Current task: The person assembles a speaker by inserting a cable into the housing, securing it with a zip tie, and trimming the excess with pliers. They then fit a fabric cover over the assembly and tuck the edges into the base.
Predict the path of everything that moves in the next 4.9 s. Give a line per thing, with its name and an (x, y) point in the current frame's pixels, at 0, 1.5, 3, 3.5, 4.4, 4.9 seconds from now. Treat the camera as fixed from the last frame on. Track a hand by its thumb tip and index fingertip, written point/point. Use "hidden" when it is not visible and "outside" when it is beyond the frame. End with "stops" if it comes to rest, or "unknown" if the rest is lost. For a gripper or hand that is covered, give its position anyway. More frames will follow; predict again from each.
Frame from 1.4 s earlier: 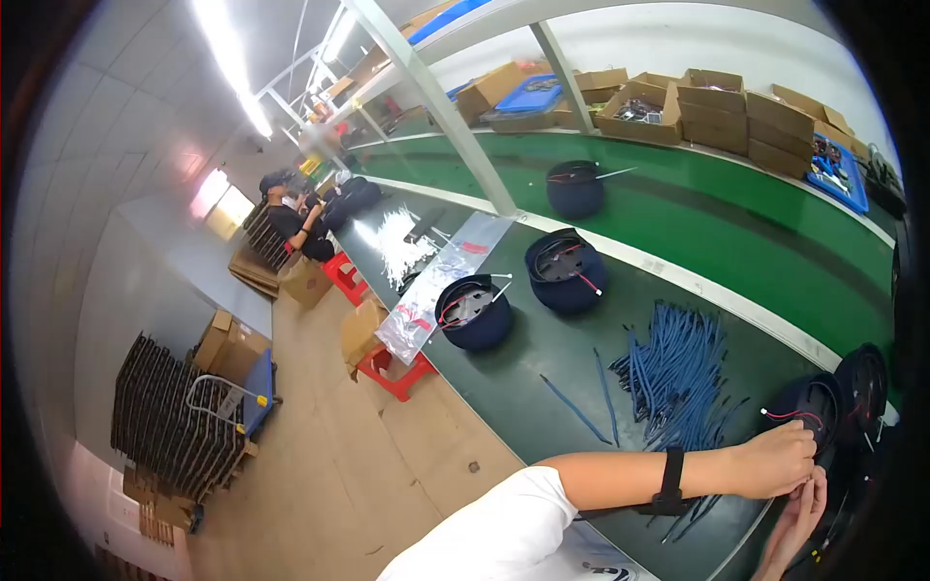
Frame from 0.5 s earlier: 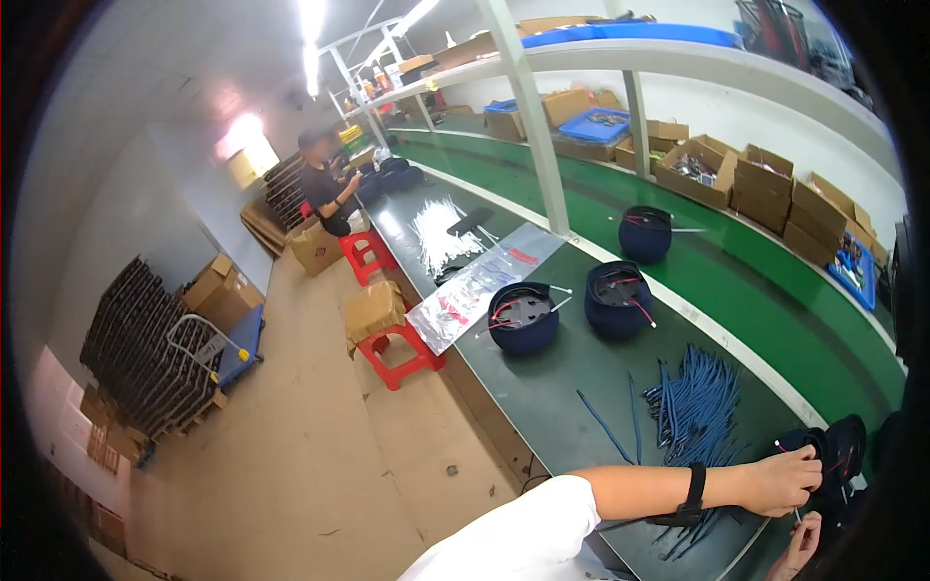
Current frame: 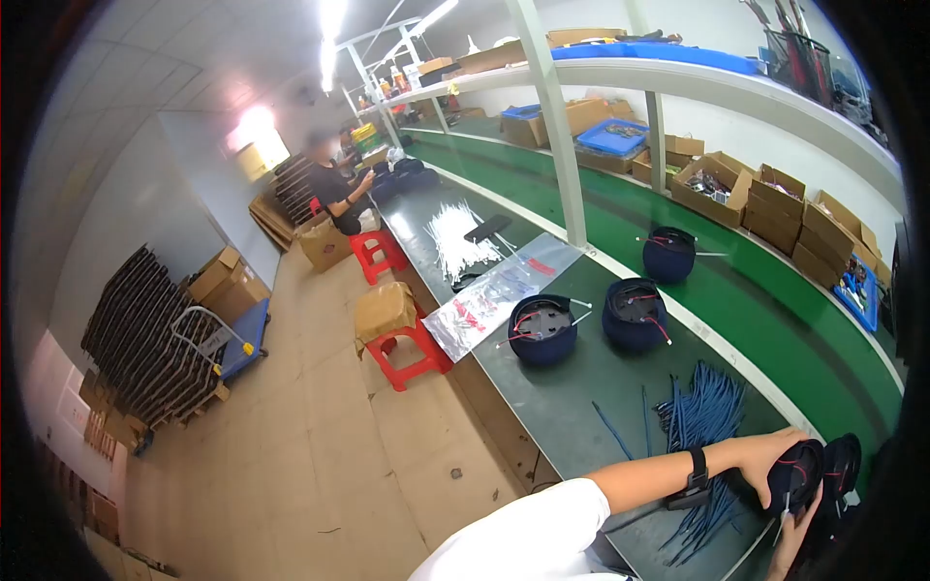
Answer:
left hand: (750, 509)/(809, 436) (731, 517)/(799, 443) (736, 514)/(803, 438) (752, 507)/(800, 449) (756, 506)/(799, 447) (768, 457)/(810, 395)
right hand: (787, 517)/(819, 480) (770, 489)/(818, 456) (757, 516)/(818, 458) (770, 500)/(814, 465) (761, 510)/(810, 465) (753, 516)/(810, 464)

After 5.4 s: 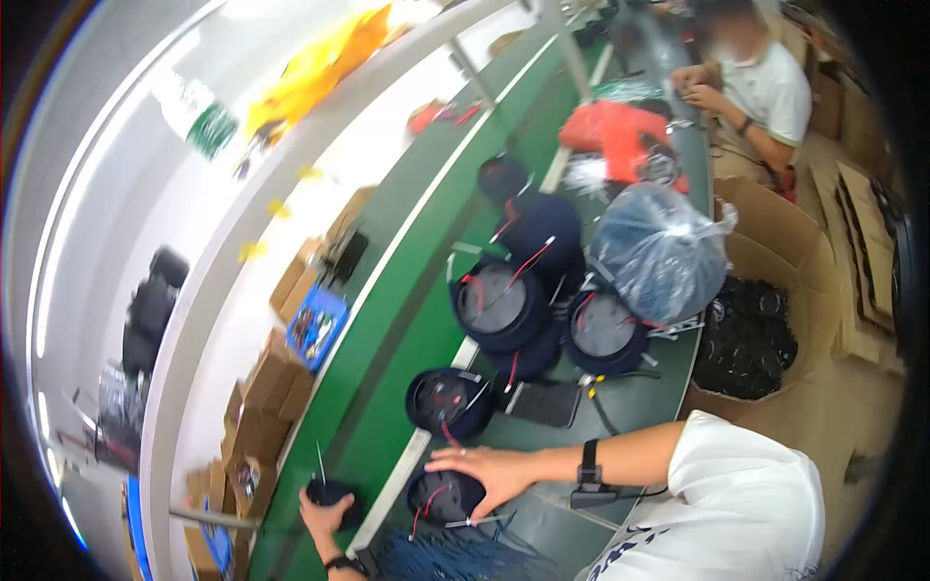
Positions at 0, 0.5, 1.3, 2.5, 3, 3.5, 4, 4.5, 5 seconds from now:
navy fabric-covered speaker housing: (445, 497) (447, 496) (452, 479) (452, 499) (451, 498) (450, 499) (452, 497) (459, 493) (463, 495)
navy fabric-covered speaker housing: (333, 501) (304, 528) outside outside stops
left hand: (350, 501)/(301, 488) (328, 540)/(256, 508) outside (469, 541)/(408, 482) (489, 527)/(483, 516) (476, 525)/(468, 516) (479, 526)/(418, 473) (491, 520)/(424, 476) (490, 517)/(444, 486)
right hand: (478, 520)/(430, 464) (478, 517)/(432, 467) (489, 479)/(431, 453) (492, 516)/(430, 465) (504, 531)/(502, 518) (516, 520)/(522, 511) (456, 486)/(481, 484) (454, 475)/(473, 475) (455, 473)/(435, 468)

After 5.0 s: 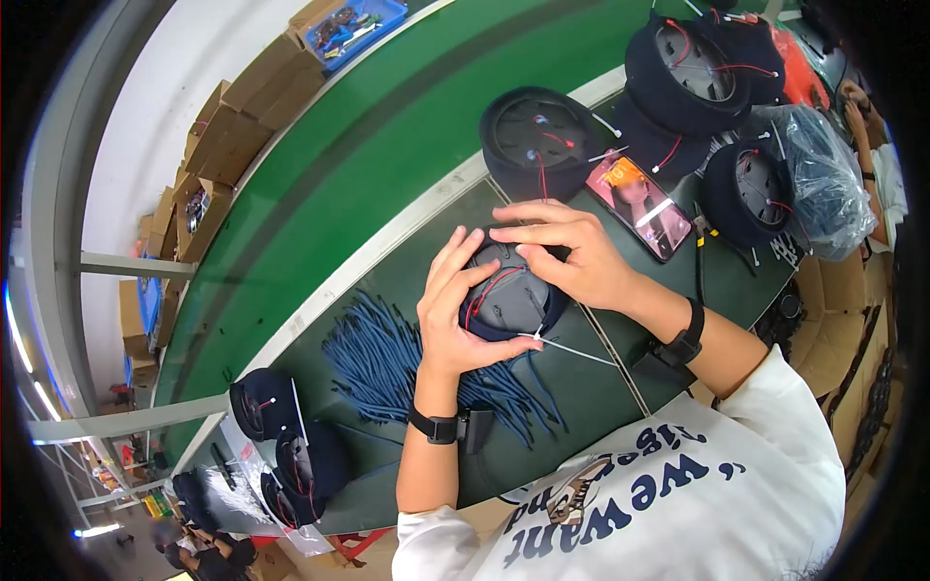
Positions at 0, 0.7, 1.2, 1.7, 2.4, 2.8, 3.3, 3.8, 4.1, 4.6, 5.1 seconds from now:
navy fabric-covered speaker housing: (511, 290) (507, 281) (503, 293) (524, 286) (504, 283) (500, 283) (500, 286) (505, 282) (505, 278) (512, 271) (512, 279)
left hand: (539, 339)/(495, 265) (541, 356)/(550, 342) (545, 357)/(470, 265) (545, 348)/(465, 247) (472, 312)/(461, 288) (522, 349)/(527, 331) (446, 294)/(431, 257) (519, 350)/(458, 231) (522, 357)/(448, 235) (538, 323)/(545, 306) (510, 323)/(500, 298)
right hand: (527, 253)/(498, 233) (583, 365)/(593, 344) (568, 308)/(564, 295) (543, 290)/(527, 259) (543, 240)/(526, 202) (566, 354)/(576, 340) (577, 274)/(572, 261) (560, 311)/(514, 217) (552, 333)/(517, 219) (565, 312)/(576, 309) (570, 311)/(583, 297)

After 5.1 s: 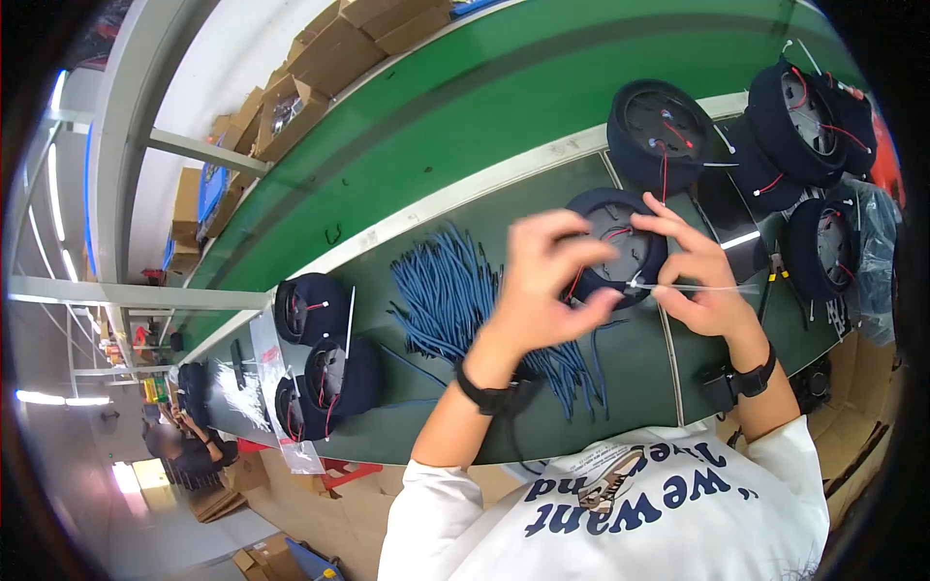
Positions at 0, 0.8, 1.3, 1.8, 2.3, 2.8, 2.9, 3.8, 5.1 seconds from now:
navy fabric-covered speaker housing: (613, 247) (617, 252) (617, 252) (617, 252) (617, 252) (620, 268) (628, 297) (629, 300) (623, 304)
short blue braided cord: hidden hidden (550, 242) (553, 235) (600, 242) (671, 252) (679, 298) hidden hidden
left hand: (603, 286)/(605, 258) (519, 331)/(506, 335) (579, 251)/(568, 266) (628, 252)/(610, 243) (627, 254)/(626, 244) (608, 353)/(621, 214) (575, 393)/(623, 249) (621, 326)/(656, 289) (622, 322)/(660, 296)
right hand: (660, 292)/(672, 285) (560, 397)/(542, 422) (773, 188)/(731, 189) (645, 261)/(637, 246) (646, 266)/(640, 242) (678, 260)/(671, 249) (685, 297)/(676, 287) (664, 345)/(658, 330) (661, 355)/(656, 337)

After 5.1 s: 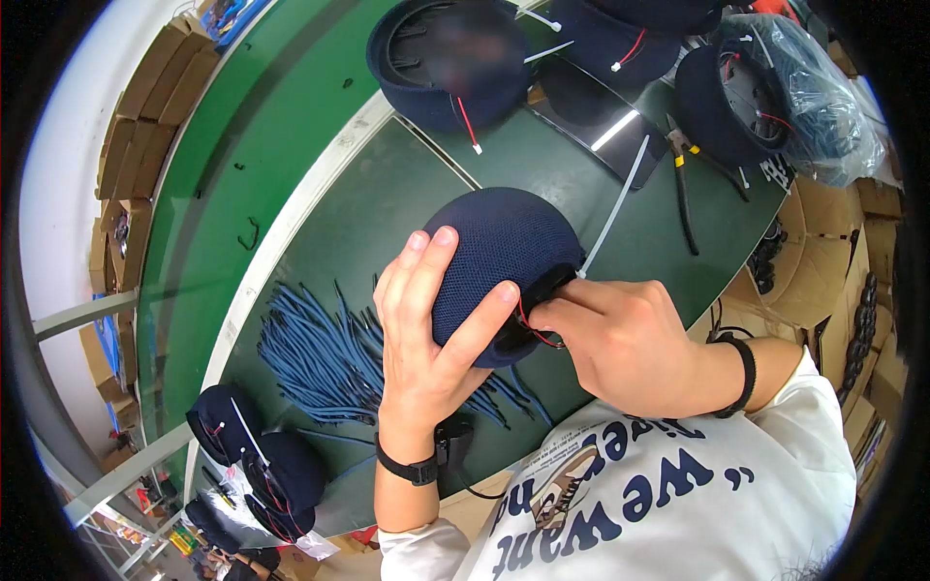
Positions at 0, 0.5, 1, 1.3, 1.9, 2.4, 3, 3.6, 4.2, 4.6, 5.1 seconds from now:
navy fabric-covered speaker housing: (503, 275) (496, 273) (495, 271) (331, 282) (290, 111) stops
navy fabric-covered speaker housing: (288, 471) (288, 471) (288, 471) (288, 471) (288, 471) (294, 464) (405, 227) (376, 211) stops
short blue braided cord: hidden hidden hidden (375, 320) (270, 87) stops
left hand: (499, 315)/(519, 283) (503, 314)/(508, 278) (511, 325)/(492, 270) (392, 353)/(223, 276) (236, 326)/(156, 319) (322, 488)/(245, 459) (400, 308)/(418, 192) (439, 295)/(428, 291) (434, 301)/(419, 290) (427, 300)/(411, 293) (426, 305)/(412, 298)
right hand: (564, 338)/(547, 320) (543, 330)/(531, 315) (544, 354)/(519, 310) (585, 294)/(573, 269) (500, 305)/(489, 283) (510, 298)/(498, 284) (491, 241)/(468, 206) (485, 221)/(458, 217) (475, 236)/(459, 233) (473, 246)/(460, 243) (475, 241)/(462, 236)

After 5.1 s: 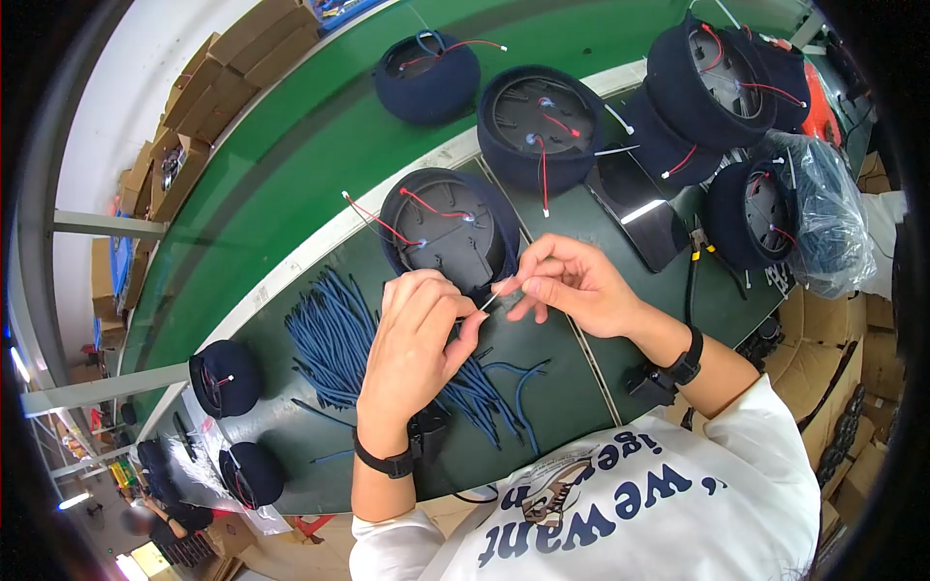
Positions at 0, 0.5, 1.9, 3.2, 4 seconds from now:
navy fabric-covered speaker housing: (449, 234) (448, 233) (464, 259) (495, 284) (497, 291)
left hand: (472, 322)/(468, 314) (472, 322)/(468, 314) (491, 320)/(480, 311) (509, 357)/(455, 218) (455, 368)/(395, 333)
right hand: (527, 282)/(518, 276) (528, 283)/(519, 277) (586, 306)/(587, 307) (537, 346)/(500, 214) (579, 389)/(585, 337)

